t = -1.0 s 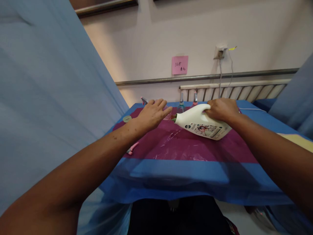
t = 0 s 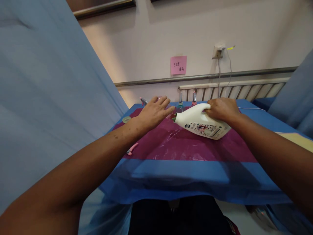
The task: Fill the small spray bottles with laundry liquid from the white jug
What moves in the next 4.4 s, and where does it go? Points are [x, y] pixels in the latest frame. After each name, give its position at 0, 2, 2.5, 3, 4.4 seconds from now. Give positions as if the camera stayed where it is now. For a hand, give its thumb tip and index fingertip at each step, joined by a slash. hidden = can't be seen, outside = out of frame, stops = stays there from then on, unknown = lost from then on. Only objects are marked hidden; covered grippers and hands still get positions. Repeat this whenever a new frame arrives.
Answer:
white laundry liquid jug: [205, 123] [245, 121] stops
clear pink spray bottle body: [167, 114] [170, 118] [171, 119] [168, 122] [168, 120]
pink and grey spray head: [131, 150] [131, 150] [130, 154] [144, 104] [165, 102]
left hand: [163, 111]/[173, 110] [175, 124]/[165, 114] [174, 126]/[165, 115] [171, 126]/[166, 114] [171, 125]/[165, 110]

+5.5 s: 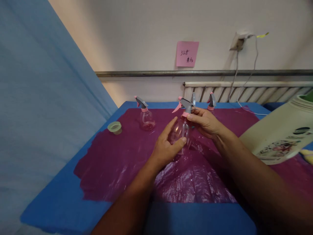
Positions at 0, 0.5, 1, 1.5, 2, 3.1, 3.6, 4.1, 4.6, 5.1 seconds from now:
clear pink spray bottle body: [180, 136] [180, 137] [180, 138] [179, 142] [179, 138] [177, 138] [178, 139] [176, 137] [175, 135] [171, 132]
pink and grey spray head: [185, 106] [184, 109] [184, 111] [183, 107] [181, 110] [182, 110] [181, 109] [182, 108] [180, 108] [177, 111]
left hand: [185, 139]/[177, 118] [184, 143]/[180, 118] [184, 144]/[180, 120] [174, 136]/[177, 119] [182, 143]/[178, 119] [180, 142]/[175, 119] [180, 142]/[177, 118] unknown
right hand: [185, 117]/[185, 113] [181, 120]/[182, 117] [184, 119]/[185, 112] [188, 117]/[186, 108] [180, 122]/[182, 113] [176, 120]/[177, 107] [184, 118]/[179, 104] [177, 117]/[177, 104] [176, 121]/[176, 105] [172, 119]/[174, 108]

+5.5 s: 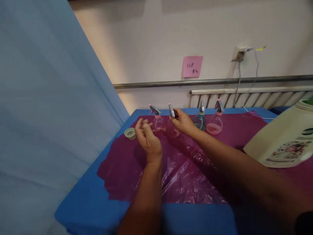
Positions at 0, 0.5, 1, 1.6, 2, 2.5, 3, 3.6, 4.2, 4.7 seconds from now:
clear green spray bottle body: [200, 122] [200, 122] [198, 124] [199, 146] [196, 146] [197, 148] [197, 150] [196, 148] [202, 149] [205, 149]
green and grey spray head: [202, 108] [202, 108] [201, 106] [204, 125] [201, 128] [201, 132] [203, 136] [206, 135] [292, 114] [135, 181]
left hand: [144, 125]/[142, 120] [153, 123]/[152, 118] [186, 134]/[186, 126] [209, 152]/[204, 136] [209, 153]/[202, 140] [209, 154]/[205, 139] [209, 155]/[205, 141] [208, 156]/[205, 142] [212, 159]/[203, 136] [204, 145]/[197, 135]
right hand: [172, 118]/[170, 111] [194, 118]/[196, 106] [197, 113]/[199, 109] [201, 138]/[202, 131] [201, 138]/[204, 124] [203, 139]/[206, 118] [202, 143]/[204, 120] [201, 143]/[203, 121] [246, 120]/[258, 104] [141, 171]/[134, 172]

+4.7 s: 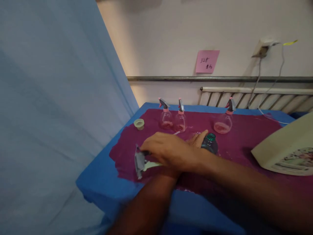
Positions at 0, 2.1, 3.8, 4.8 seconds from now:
white laundry liquid jug: [289, 149] [289, 137] [254, 135] [253, 138]
clear green spray bottle body: [209, 145] [201, 132] [197, 123] [197, 126]
left hand: [209, 141]/[202, 131] [205, 141]/[198, 121] [198, 134]/[193, 115] [190, 135]/[199, 121]
right hand: [147, 155]/[141, 155] outside/[312, 133] [268, 120]/[264, 118] [262, 121]/[257, 120]

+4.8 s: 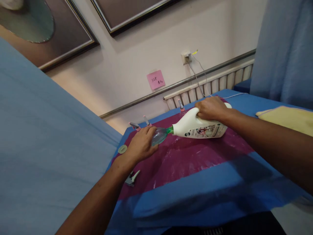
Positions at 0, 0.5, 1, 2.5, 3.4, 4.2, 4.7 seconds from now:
white laundry liquid jug: [202, 124] [200, 125] [199, 126] [197, 129] [198, 128] [202, 124] [205, 121]
clear green spray bottle body: [158, 136] [159, 136] [160, 136] [161, 138] [162, 134] [161, 129] [166, 126]
left hand: [156, 145]/[159, 131] [155, 145]/[160, 131] [155, 144]/[161, 130] [156, 146]/[162, 131] [156, 138]/[165, 128] [157, 138]/[164, 122] [168, 134]/[162, 118]

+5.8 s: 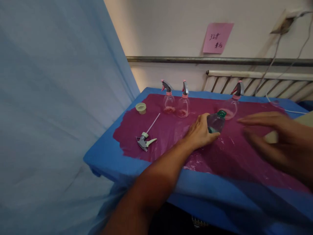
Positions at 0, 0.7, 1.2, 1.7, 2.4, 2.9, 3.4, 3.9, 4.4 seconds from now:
clear green spray bottle body: [216, 123] [218, 123] [213, 121] [216, 124] [221, 126] [222, 128] [221, 131] [221, 130] [222, 133]
green and grey spray head: [144, 142] [139, 140] outside [246, 102] [248, 106] [244, 107] [233, 107] [238, 105] [245, 100]
left hand: [219, 135]/[211, 115] [218, 136]/[213, 113] [215, 133]/[211, 114] [217, 133]/[214, 113] [221, 137]/[223, 113] [224, 140]/[226, 109] [224, 143]/[228, 118] [221, 140]/[229, 112] [224, 140]/[230, 111]

